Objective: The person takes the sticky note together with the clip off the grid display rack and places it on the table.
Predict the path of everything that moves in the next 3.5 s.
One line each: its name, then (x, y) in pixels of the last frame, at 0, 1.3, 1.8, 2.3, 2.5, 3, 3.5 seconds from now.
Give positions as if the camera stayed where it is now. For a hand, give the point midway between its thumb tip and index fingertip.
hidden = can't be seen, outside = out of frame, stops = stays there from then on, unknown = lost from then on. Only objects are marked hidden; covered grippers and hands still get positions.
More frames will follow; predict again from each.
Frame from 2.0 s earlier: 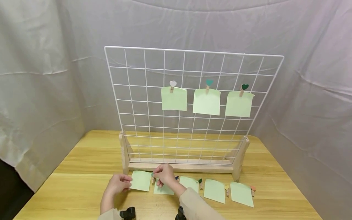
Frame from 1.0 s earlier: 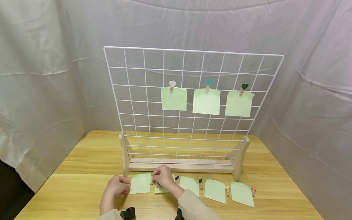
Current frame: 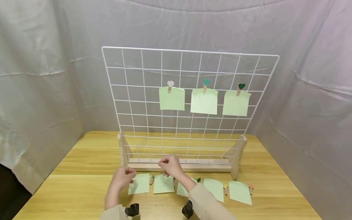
left hand: (136, 173) (150, 143) (154, 137) (159, 127) (161, 123) (159, 114) (158, 106)
right hand: (159, 164) (163, 145) (164, 136) (165, 122) (168, 114) (172, 100) (171, 85)

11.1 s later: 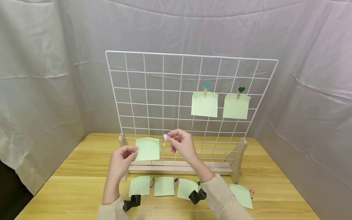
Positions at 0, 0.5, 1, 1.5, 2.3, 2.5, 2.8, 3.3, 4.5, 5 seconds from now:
light green sticky note: (147, 149) (142, 155) (135, 162) (129, 170) (120, 178) (118, 180) (114, 183) (112, 186) (110, 189) (110, 191)
white heart wooden clip: (165, 139) (163, 145) (157, 152) (151, 161) (141, 176) (138, 179) (133, 184) (130, 188) (125, 195) (124, 195)
left hand: (139, 151) (133, 156) (126, 164) (120, 171) (110, 181) (108, 183) (105, 185) (103, 188) (101, 190) (102, 183)
right hand: (168, 137) (165, 143) (159, 150) (154, 159) (143, 173) (140, 176) (135, 180) (131, 184) (128, 189) (133, 183)

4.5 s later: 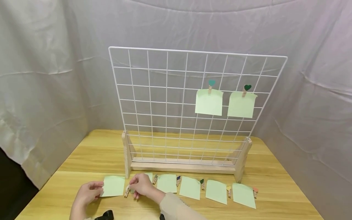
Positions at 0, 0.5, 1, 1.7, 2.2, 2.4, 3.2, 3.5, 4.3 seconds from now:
left hand: (105, 186) (105, 179) (114, 171) (131, 163) (144, 157) (150, 155) (166, 147) (170, 142) (183, 126)
right hand: (130, 186) (135, 180) (143, 174) (155, 166) (163, 162) (168, 158) (183, 143) (187, 139) (205, 114)

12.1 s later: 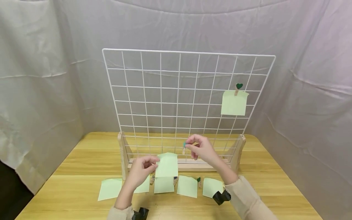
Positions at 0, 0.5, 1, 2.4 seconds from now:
light green sticky note: (167, 166) (165, 174) (164, 190) (158, 208)
teal heart wooden clip: (184, 148) (182, 161) (180, 174) (180, 202)
left hand: (160, 163) (158, 172) (157, 184) (153, 202)
right hand: (187, 145) (184, 158) (181, 170) (180, 197)

